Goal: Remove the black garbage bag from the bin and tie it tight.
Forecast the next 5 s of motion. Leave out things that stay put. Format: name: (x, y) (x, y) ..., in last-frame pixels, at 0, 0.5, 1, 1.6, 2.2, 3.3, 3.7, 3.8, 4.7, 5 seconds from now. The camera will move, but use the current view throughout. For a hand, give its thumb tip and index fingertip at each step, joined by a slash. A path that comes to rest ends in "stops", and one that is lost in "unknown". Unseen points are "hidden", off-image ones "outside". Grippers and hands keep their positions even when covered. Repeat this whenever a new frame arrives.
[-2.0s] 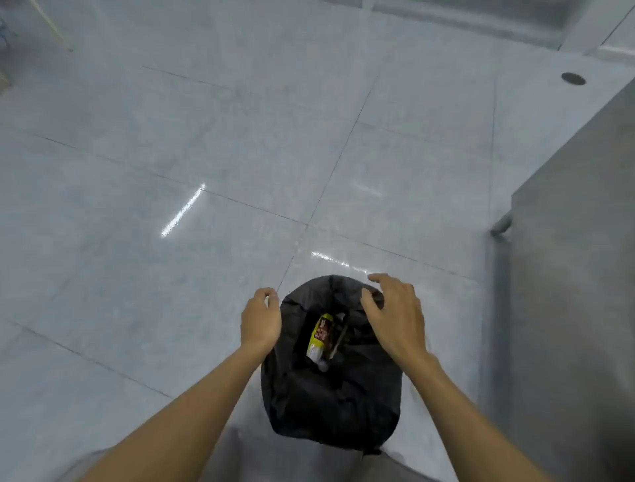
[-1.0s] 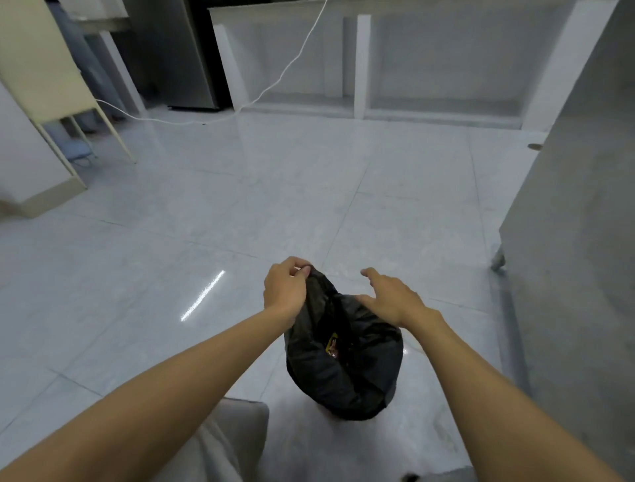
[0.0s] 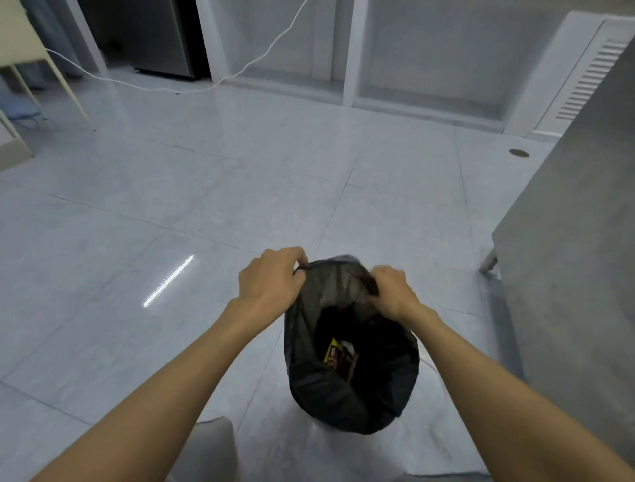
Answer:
black garbage bag: (349, 346) (359, 345) (351, 353) (352, 352) (354, 360) (357, 362) (364, 352) (360, 344) (337, 357) (353, 340)
left hand: (301, 265)/(307, 264) (323, 296)/(328, 281) (340, 287)/(334, 230) (324, 269)/(335, 239) (348, 279)/(343, 270) (347, 274)/(351, 263) (340, 280)/(325, 280) (341, 288)/(326, 283) (335, 282)/(331, 288) (343, 296)/(338, 286)
right hand: (367, 293)/(369, 288) (376, 262)/(374, 261) (372, 292)/(350, 283) (377, 283)/(361, 274) (364, 293)/(371, 283) (363, 280)/(375, 296) (412, 314)/(414, 313) (416, 284)/(422, 282) (374, 364)/(367, 350) (402, 287)/(412, 282)

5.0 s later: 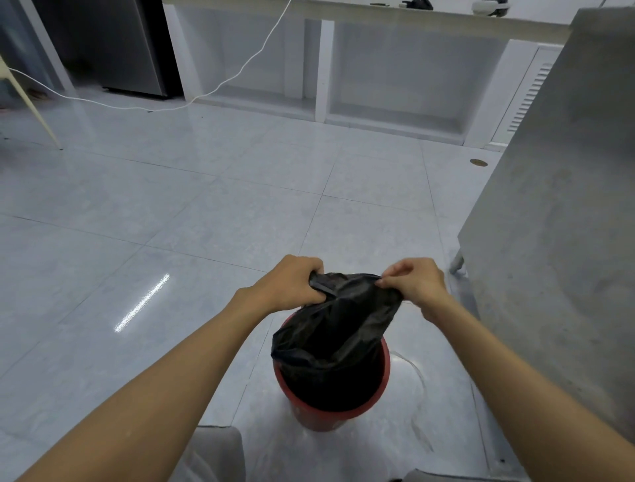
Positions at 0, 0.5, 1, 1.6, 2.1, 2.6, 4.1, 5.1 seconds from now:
black garbage bag: (332, 333) (321, 348) (338, 330) (324, 337) (336, 339) (332, 342) (310, 348) (340, 371)
white plastic tie string: (425, 393) (425, 393) (425, 393) (425, 393) (425, 393) (425, 393) (403, 356) (417, 326)
left hand: (321, 294)/(317, 285) (320, 290)/(319, 296) (323, 280)/(312, 288) (330, 285)/(314, 291) (334, 296)/(340, 290) (331, 297)/(339, 305) (344, 363)/(355, 344) (330, 345)/(355, 325)
right hand: (375, 284)/(383, 279) (323, 327)/(339, 338) (396, 278)/(394, 277) (307, 337)/(343, 318) (382, 283)/(373, 276) (353, 293)/(348, 280) (411, 363)/(415, 356) (381, 275)/(374, 272)

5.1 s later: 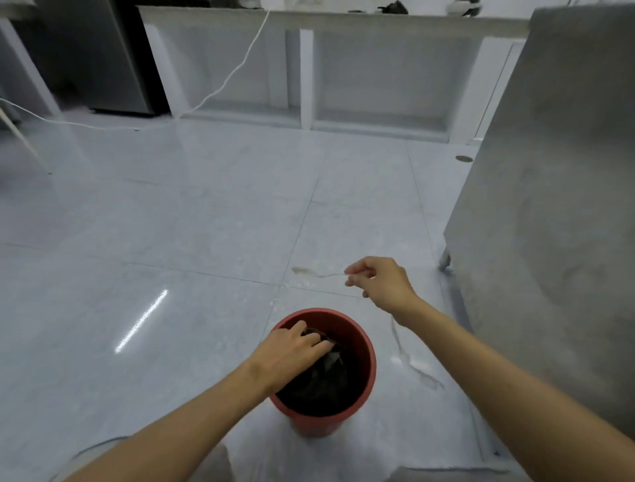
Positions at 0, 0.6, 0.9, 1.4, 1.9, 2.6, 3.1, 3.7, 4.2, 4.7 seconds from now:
black garbage bag: (322, 376) (313, 368) (309, 372) (303, 373) (303, 368) (308, 366) (301, 367) (308, 367) (317, 375) (315, 382)
white plastic tie string: (394, 326) (386, 355) (385, 390) (378, 402) (307, 386) (302, 347) (317, 332) (320, 356) (305, 336) (303, 351)
left hand: (311, 350)/(335, 329) (290, 332)/(299, 333) (295, 329)/(298, 322) (319, 334)/(304, 329) (302, 357)/(299, 326) (339, 405)/(361, 402) (336, 407)/(352, 405) (299, 317)/(288, 329) (297, 351)/(304, 342) (304, 327)/(288, 308)
right hand: (358, 279)/(350, 276) (339, 335)/(340, 335) (323, 367)/(326, 365) (323, 378)/(314, 368) (324, 399)/(309, 388) (304, 334)/(308, 348) (302, 350)/(306, 355) (321, 340)/(311, 349) (310, 328)/(317, 329) (311, 344)/(312, 351)

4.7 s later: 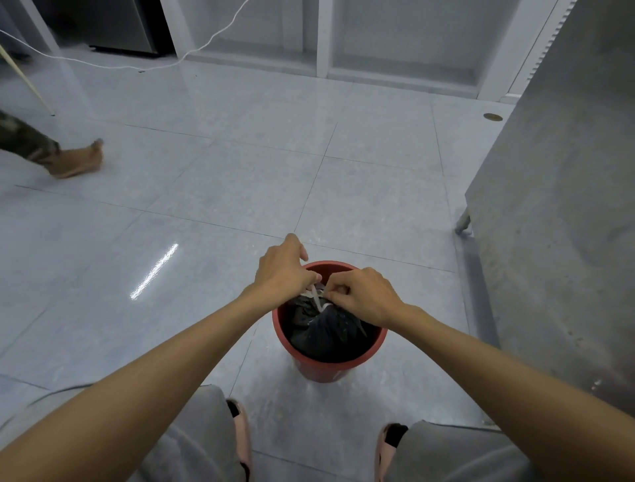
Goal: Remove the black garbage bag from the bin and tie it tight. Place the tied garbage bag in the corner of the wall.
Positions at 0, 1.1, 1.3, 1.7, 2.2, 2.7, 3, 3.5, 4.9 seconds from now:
black garbage bag: (327, 328) (327, 328) (327, 328) (327, 328) (327, 328) (325, 326) (333, 317) (329, 307) hidden
white plastic tie string: (319, 298) (359, 303) (357, 298) (351, 298) (340, 296) (332, 298) (343, 280) (330, 249) hidden
left hand: (321, 275)/(304, 255) (335, 299)/(346, 307) (343, 286)/(352, 280) (342, 288)/(340, 292) (312, 281)/(313, 285) (315, 287)/(317, 289) (326, 278)/(336, 260) (314, 272)/(316, 237) unknown
right hand: (326, 293)/(327, 299) (361, 288)/(363, 288) (363, 280)/(362, 283) (352, 285)/(357, 284) (360, 284)/(368, 295) (344, 322)/(347, 306) (355, 293)/(357, 285) (340, 268)/(340, 256) unknown

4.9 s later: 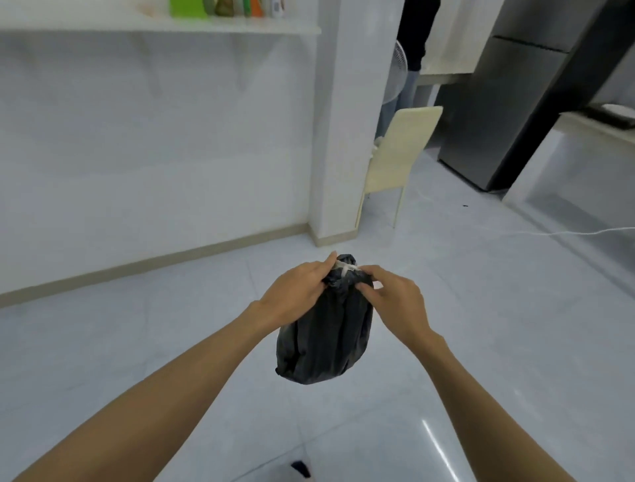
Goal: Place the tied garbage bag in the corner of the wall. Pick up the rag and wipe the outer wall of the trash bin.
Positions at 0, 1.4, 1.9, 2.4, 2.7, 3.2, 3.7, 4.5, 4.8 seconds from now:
black garbage bag: (325, 328) (266, 219) (268, 234) (269, 234) (276, 234) (276, 234) (276, 234) hidden hidden
white plastic tie string: (345, 267) (264, 201) (263, 219) (267, 217) (269, 215) (269, 215) hidden hidden hidden
left hand: (315, 271)/(327, 241) (256, 210)/(260, 202) (257, 233)/(262, 222) (258, 231)/(263, 221) (262, 227)/(267, 217) (296, 236)/(302, 226) (358, 265)/(372, 259) (471, 403)/(512, 419) outside
right hand: (353, 277)/(351, 264) (271, 210)/(271, 208) (271, 227)/(271, 225) (269, 224)/(276, 224) (274, 223)/(282, 223) (309, 234)/(318, 235) (368, 276)/(379, 287) (484, 457)/outside outside

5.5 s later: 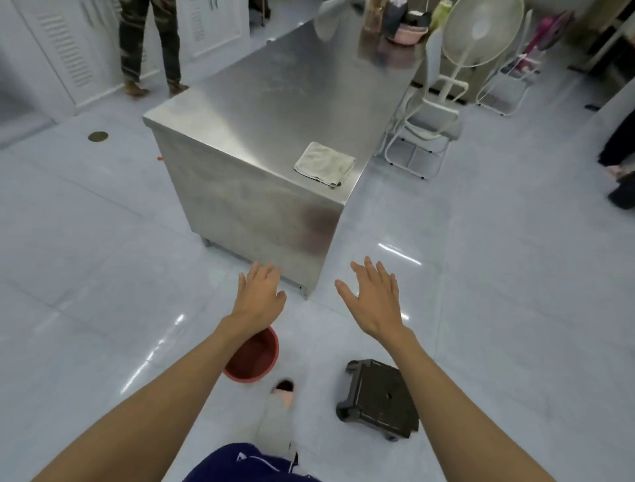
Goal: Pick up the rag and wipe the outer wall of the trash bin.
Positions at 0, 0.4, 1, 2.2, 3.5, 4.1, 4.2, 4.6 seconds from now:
red plastic trash bin: (252, 355) (252, 355) (252, 355) (252, 355) (236, 354) (224, 347) (220, 346) (215, 344)
off-white rag: (324, 164) (324, 164) (324, 167) (266, 259) (250, 326) (233, 316) (231, 315) (224, 336)
left hand: (280, 289)/(277, 264) (303, 200)/(301, 186) (306, 167)/(300, 156) (237, 299)/(227, 279) (269, 356)/(262, 359) (221, 341)/(222, 340) (214, 338)/(216, 336) (205, 336)/(208, 336)
right hand: (340, 281)/(353, 262) (349, 188)/(357, 175) (318, 156)/(313, 145) (273, 263)/(252, 255) (258, 322)/(248, 322) (241, 314)/(232, 308) (240, 312)/(230, 306) (234, 334)/(223, 338)

